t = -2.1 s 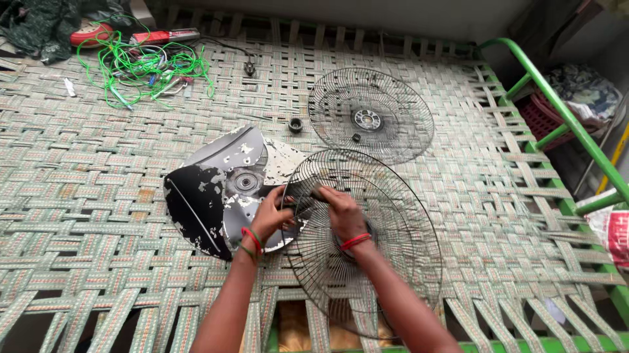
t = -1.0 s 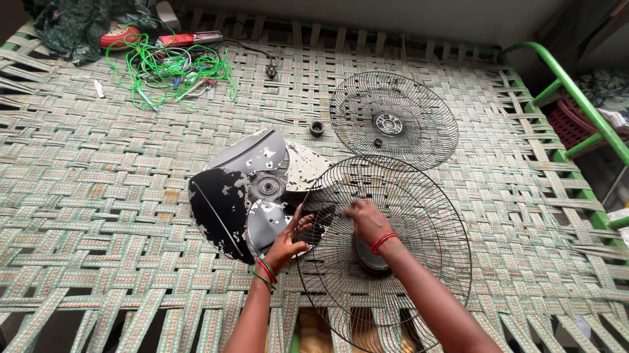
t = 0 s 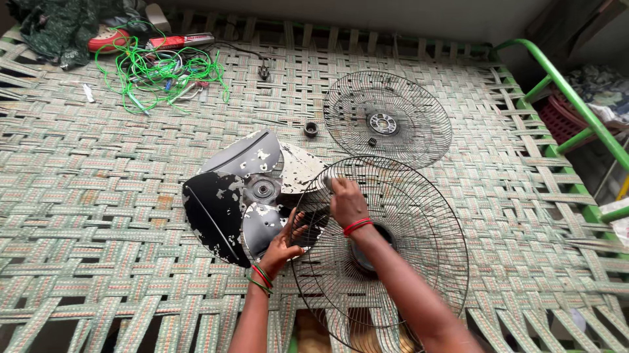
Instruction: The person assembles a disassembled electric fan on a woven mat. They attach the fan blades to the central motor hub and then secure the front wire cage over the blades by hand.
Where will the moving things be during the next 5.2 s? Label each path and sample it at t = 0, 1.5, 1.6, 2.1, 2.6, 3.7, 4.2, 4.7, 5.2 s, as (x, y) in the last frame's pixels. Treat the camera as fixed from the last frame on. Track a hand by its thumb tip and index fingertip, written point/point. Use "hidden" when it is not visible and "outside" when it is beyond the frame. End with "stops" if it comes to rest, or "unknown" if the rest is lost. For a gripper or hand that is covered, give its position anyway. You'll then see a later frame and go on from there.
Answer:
small dark scrubbing pad: (329, 183) (321, 218) (345, 223) (320, 220) (305, 217) (311, 221) (305, 218) (335, 228) (347, 239)
right hand: (335, 198)/(328, 187) (339, 230)/(321, 224) (357, 237)/(339, 233) (338, 230)/(320, 228) (321, 225)/(307, 222) (325, 232)/(311, 229) (319, 230)/(305, 220) (353, 234)/(334, 234) (359, 242)/(339, 241)

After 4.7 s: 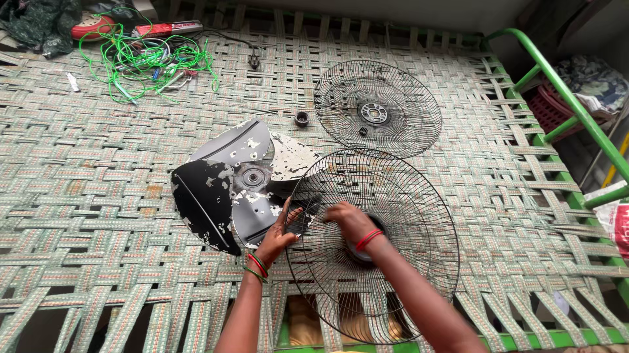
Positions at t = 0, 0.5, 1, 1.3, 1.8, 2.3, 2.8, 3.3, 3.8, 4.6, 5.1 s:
large black wire fan cage with solid center cap: (369, 242) (370, 241) (370, 243) (372, 242) (373, 243) (380, 248) (384, 246) (362, 241) (366, 242) (368, 247) (368, 250)
small dark scrubbing pad: (323, 215) (335, 225) (339, 230) (295, 217) (297, 220) (327, 215) (348, 230) (310, 204) (303, 186) (308, 202) (300, 200)
left hand: (293, 238)/(289, 196) (293, 238)/(289, 197) (294, 238)/(290, 197) (296, 234)/(290, 197) (296, 233)/(293, 196) (307, 228)/(305, 196) (307, 252)/(298, 224) (287, 199)/(294, 179) (288, 226)/(289, 193) (292, 228)/(291, 197) (291, 230)/(292, 201)
right hand: (342, 220)/(323, 220) (348, 227)/(328, 227) (350, 233)/(335, 235) (309, 229)/(292, 226) (321, 227)/(299, 224) (348, 225)/(331, 216) (358, 236)/(343, 233) (328, 215)/(310, 205) (321, 201)/(309, 187) (330, 211)/(309, 202) (320, 212)/(303, 201)

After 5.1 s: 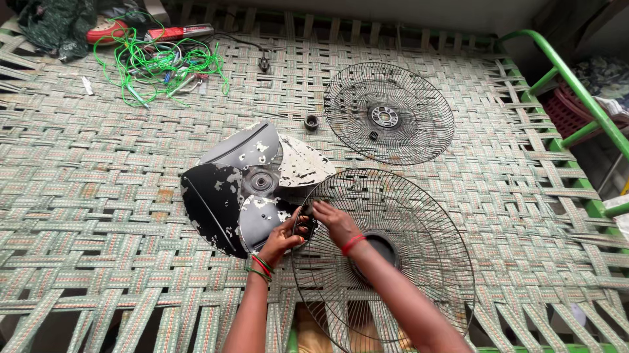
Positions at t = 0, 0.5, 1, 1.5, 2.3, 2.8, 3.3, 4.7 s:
small dark scrubbing pad: (310, 208) (309, 209) (311, 207) (308, 212) (320, 228) (316, 226) (304, 216) (312, 226)
right hand: (329, 220)/(312, 209) (329, 220)/(311, 209) (331, 210)/(313, 200) (330, 221)/(313, 211) (336, 235)/(318, 230) (330, 231)/(316, 227) (318, 223)/(304, 215) (329, 232)/(312, 225)

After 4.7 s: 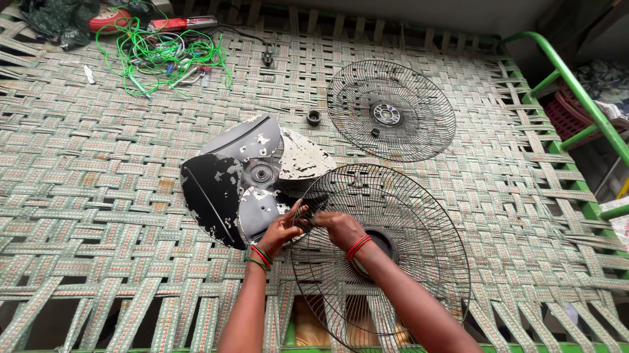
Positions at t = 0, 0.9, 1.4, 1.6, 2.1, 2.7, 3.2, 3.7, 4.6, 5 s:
small dark scrubbing pad: (313, 219) (347, 240) (310, 228) (306, 222) (304, 222) (301, 226) (335, 229) (353, 237) (317, 195) (340, 213)
left hand: (298, 231)/(301, 201) (299, 230)/(302, 199) (299, 232)/(300, 200) (299, 232)/(300, 200) (299, 233)/(301, 200) (298, 234)/(300, 200) (297, 233)/(300, 199) (300, 231)/(298, 200) (311, 201)/(319, 193) (305, 226)/(308, 196)
right hand: (330, 224)/(313, 218) (361, 243)/(341, 242) (334, 239)/(313, 237) (334, 230)/(316, 227) (332, 227)/(313, 223) (322, 232)/(305, 230) (348, 230)/(333, 232) (372, 243)/(352, 237) (335, 208)/(319, 193) (353, 222)/(338, 213)

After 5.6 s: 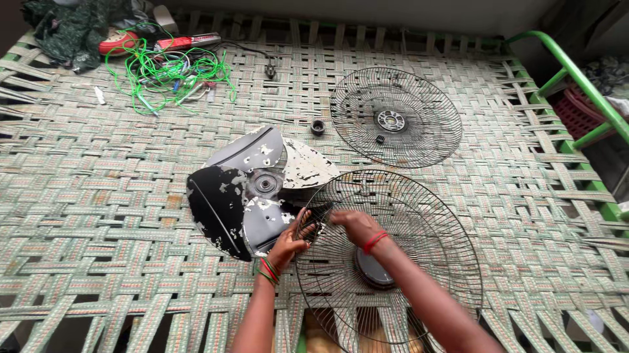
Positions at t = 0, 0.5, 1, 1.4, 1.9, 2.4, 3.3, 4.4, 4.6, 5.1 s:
small dark scrubbing pad: (330, 217) (349, 242) (338, 238) (313, 225) (311, 225) (306, 224) (340, 221) (310, 220) (346, 241) (322, 234)
left hand: (304, 246)/(304, 208) (304, 244)/(305, 209) (304, 245)/(303, 209) (304, 245)/(304, 209) (305, 244)/(305, 208) (304, 247)/(304, 212) (310, 214)/(318, 183) (303, 233)/(307, 206) (304, 235)/(307, 207) (301, 240)/(306, 209)
right hand: (347, 223)/(330, 218) (354, 241)/(340, 240) (349, 240)/(331, 240) (334, 236)/(313, 227) (327, 239)/(310, 230) (334, 230)/(313, 224) (356, 234)/(341, 224) (328, 232)/(311, 221) (359, 249)/(343, 245) (342, 245)/(322, 239)

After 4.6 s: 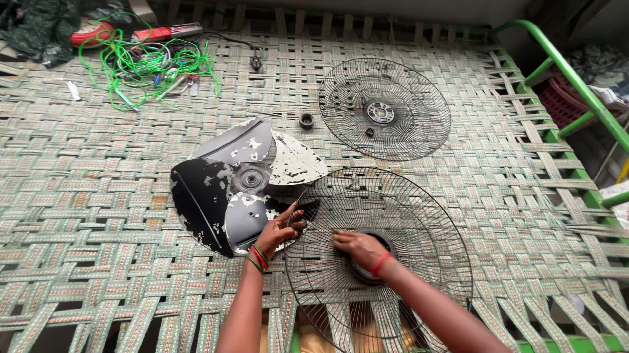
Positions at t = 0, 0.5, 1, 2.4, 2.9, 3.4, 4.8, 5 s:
large black wire fan cage with solid center cap: (374, 259) (376, 258) (380, 259) (382, 249) (400, 221) (427, 226) (451, 236) (446, 238)
small dark scrubbing pad: (336, 237) (312, 231) (308, 224) (344, 212) (387, 169) (405, 160) (443, 184) hidden
left hand: (293, 232)/(295, 204) (290, 237)/(295, 206) (300, 229)/(298, 208) (313, 209)/(313, 182) (361, 162)/(404, 122) (401, 179)/(438, 133) (464, 164)/(477, 139) (462, 182)/(479, 143)
right hand: (349, 244)/(333, 241) (332, 242)/(311, 236) (330, 234)/(310, 227) (362, 229)/(344, 220) (386, 188)/(378, 174) (407, 182)/(398, 167) (445, 202)/(448, 185) (434, 181)/(441, 166)

